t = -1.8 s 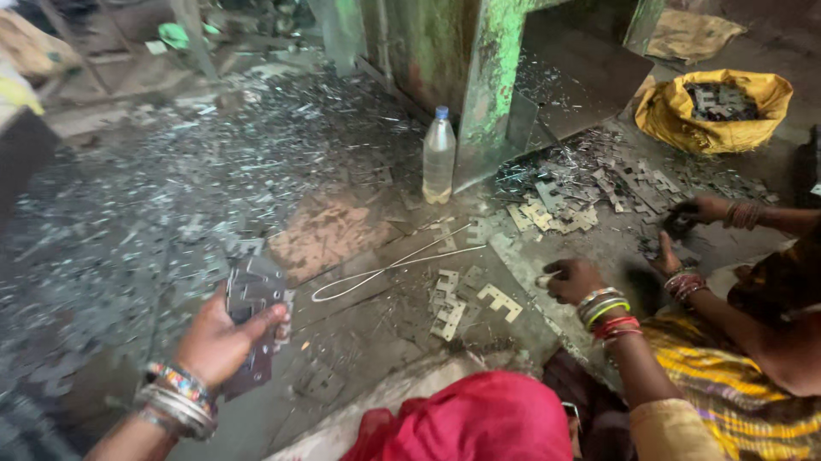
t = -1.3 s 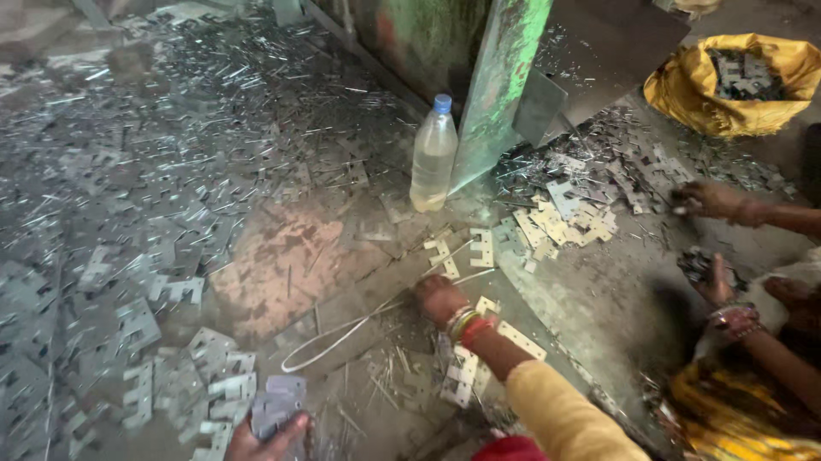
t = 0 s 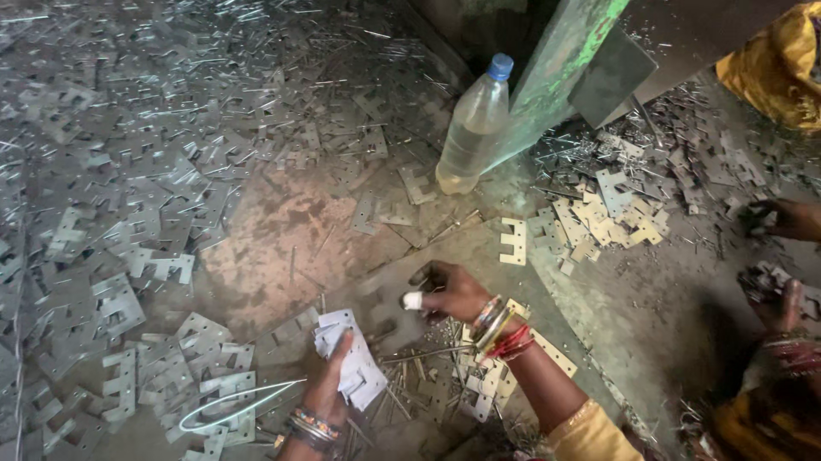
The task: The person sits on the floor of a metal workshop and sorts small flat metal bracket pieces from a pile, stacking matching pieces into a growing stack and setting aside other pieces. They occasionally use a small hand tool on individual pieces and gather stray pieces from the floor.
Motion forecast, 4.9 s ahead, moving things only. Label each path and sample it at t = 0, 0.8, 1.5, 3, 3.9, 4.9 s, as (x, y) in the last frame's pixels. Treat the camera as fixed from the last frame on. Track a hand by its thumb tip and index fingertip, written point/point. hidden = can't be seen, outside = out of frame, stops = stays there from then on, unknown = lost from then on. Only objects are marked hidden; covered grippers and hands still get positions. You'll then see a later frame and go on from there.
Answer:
handful stack of notched metal brackets: (349, 359) (342, 356) (332, 382) (336, 373) (309, 395) (378, 413)
notched grey metal bracket: (417, 183) (417, 183) (404, 228) hidden hidden hidden
left hand: (355, 341)/(353, 333) (342, 343)/(346, 332) (335, 372)/(338, 359) (334, 359)/(347, 356) (304, 380)/(319, 374) (378, 394)/(394, 390)
right hand: (428, 292)/(430, 273) (415, 275)/(420, 256) (428, 227)/(420, 220) (409, 256)/(407, 230) (387, 217)/(389, 208) (527, 323)/(512, 306)

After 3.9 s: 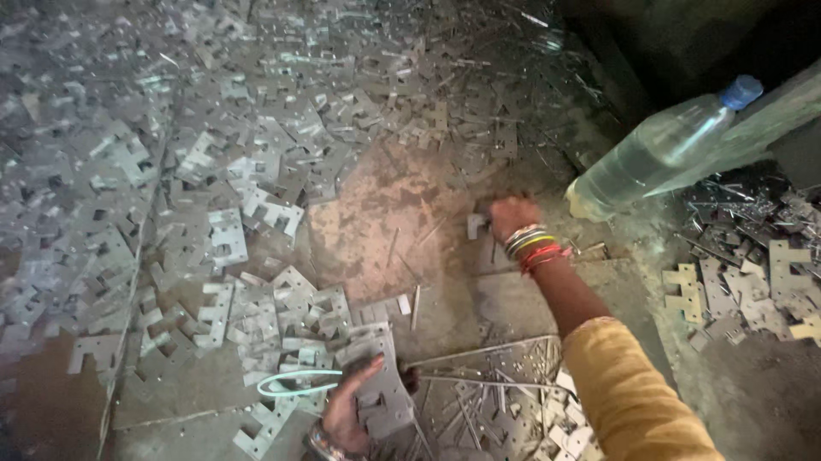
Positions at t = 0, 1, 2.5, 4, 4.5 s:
handful stack of notched metal brackets: (377, 382) (444, 427) (461, 443) hidden (426, 438)
E-shaped metal bracket: (640, 428) (640, 428) (597, 427) hidden hidden
left hand: (376, 366)/(390, 363) (450, 408)/(464, 408) (478, 441)/(477, 429) unknown
right hand: (490, 220)/(493, 210) (618, 382)/(604, 356) (618, 434)/(620, 407) (363, 332)/(328, 280) (502, 365)/(496, 337)

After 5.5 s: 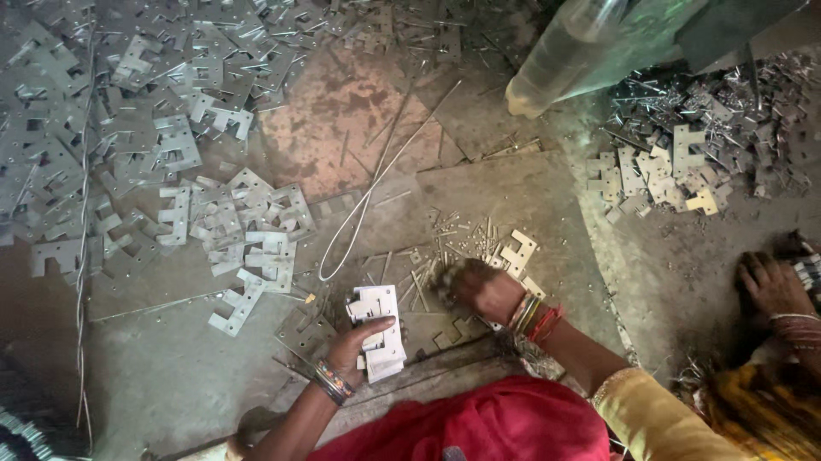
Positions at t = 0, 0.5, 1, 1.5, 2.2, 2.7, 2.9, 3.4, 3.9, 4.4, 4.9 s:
handful stack of notched metal brackets: (378, 332) (399, 316) (375, 325) (382, 326) (395, 320) (401, 309) (402, 311) (405, 306) (391, 314) (391, 317) (405, 307)
E-shaped metal bracket: (517, 251) (517, 251) (517, 251) (517, 251) (517, 251) (517, 251) (517, 251) (517, 251) (521, 234) (515, 234) (406, 293)
E-shaped metal bracket: hidden (527, 292) (527, 292) (527, 292) (511, 286) (500, 282) (499, 273) (483, 274) (392, 297) hidden hidden
left hand: (388, 323)/(393, 320) (409, 306)/(412, 304) (385, 313)/(387, 311) (356, 293)/(387, 308) (388, 300)/(401, 300) (391, 284)/(416, 291) (400, 296)/(418, 299) (406, 298)/(421, 301) (386, 291)/(407, 300) (393, 308)/(406, 306) (398, 300)/(412, 294)
right hand: (466, 293)/(449, 276) (473, 304)/(465, 288) (445, 306)/(425, 286) (460, 326)/(445, 308) (485, 302)/(481, 291) (532, 302)/(521, 272) (525, 286)/(517, 264) (502, 286)/(497, 271) (515, 247)/(539, 242) (511, 242)/(535, 236) (500, 280)/(499, 263)

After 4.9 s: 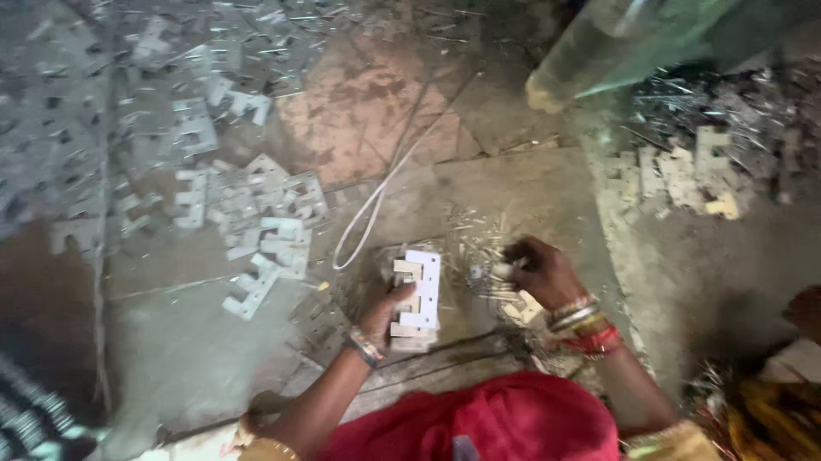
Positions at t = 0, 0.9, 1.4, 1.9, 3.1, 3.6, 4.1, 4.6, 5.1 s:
handful stack of notched metal brackets: (416, 298) (223, 318) (210, 341) (221, 335) (275, 319) (285, 312) (291, 317) (298, 318) (348, 314)
dark notched metal plate: hidden (345, 332) (340, 301) (325, 312) (471, 247) (415, 280) (470, 222) (492, 262) (428, 303)
small heap of thin metal offcuts: (477, 250) (477, 250) (477, 250) (477, 250) (493, 239) (498, 250) (520, 244) (514, 227) (516, 233)
left hand: (409, 291)/(422, 286) (209, 308)/(229, 296) (197, 328)/(225, 315) (209, 326)/(223, 314) (261, 306)/(277, 297) (276, 302)/(293, 295) (284, 307)/(300, 300) (296, 308)/(312, 300) (336, 301)/(352, 294)
right hand: (511, 275)/(511, 258) (418, 315)/(411, 308) (358, 351)/(348, 332) (325, 322)/(329, 308) (468, 267)/(475, 260) (420, 287)/(426, 279) (476, 222)/(483, 217) (508, 276)/(502, 267) (450, 287)/(439, 279)

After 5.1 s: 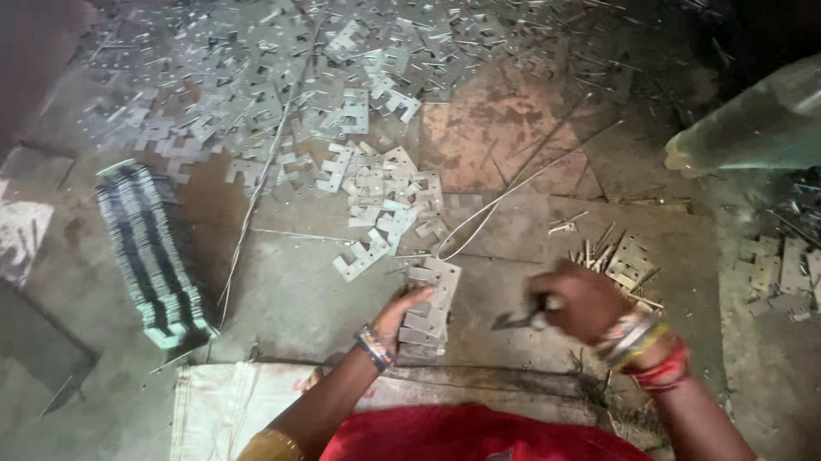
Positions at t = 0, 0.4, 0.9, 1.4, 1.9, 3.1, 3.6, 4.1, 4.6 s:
handful stack of notched metal brackets: (430, 307) (441, 307) (468, 318) (440, 349) (344, 362) (241, 258) (376, 311) (346, 303) (359, 289)
left hand: (424, 291)/(437, 292) (445, 302)/(453, 298) (463, 294)/(477, 300) (438, 329)/(451, 327) (323, 326)/(343, 319) (256, 281)/(243, 254) (375, 333)/(377, 298) (302, 257)/(332, 272) (306, 255)/(341, 249)
right hand: (540, 312)/(530, 301) (496, 311)/(495, 270) (494, 292)/(490, 271) (477, 304)/(471, 288) (377, 253)/(374, 240) (270, 280)/(263, 196) (376, 321)/(370, 276) (362, 319)/(360, 274) (369, 304)/(378, 251)

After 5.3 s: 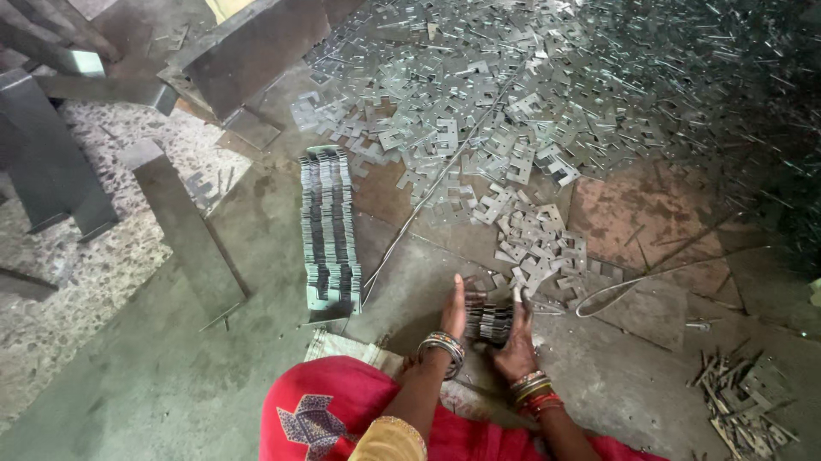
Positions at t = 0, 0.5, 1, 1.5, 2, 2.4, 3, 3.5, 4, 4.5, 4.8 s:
handful stack of notched metal brackets: (489, 321) (493, 322) (487, 318) (494, 319) (494, 316) (422, 288) (350, 302) stops
left hand: (455, 274)/(478, 275) (478, 270)/(478, 273) (355, 302)/(362, 256) (358, 298)/(378, 281) (361, 298)/(370, 259) (357, 293)/(313, 250) (316, 282)/(326, 276) (327, 271)/(321, 262) (325, 275)/(318, 265) (320, 279)/(308, 264) (323, 285)/(301, 267)
right hand: (479, 345)/(517, 293) (498, 345)/(505, 299) (491, 340)/(500, 305) (496, 341)/(506, 306) (502, 335)/(507, 302) (423, 314)/(433, 286) (359, 324)/(356, 275) (359, 331)/(354, 272) (350, 329)/(350, 274) (375, 322)/(361, 290) (382, 328)/(365, 295)

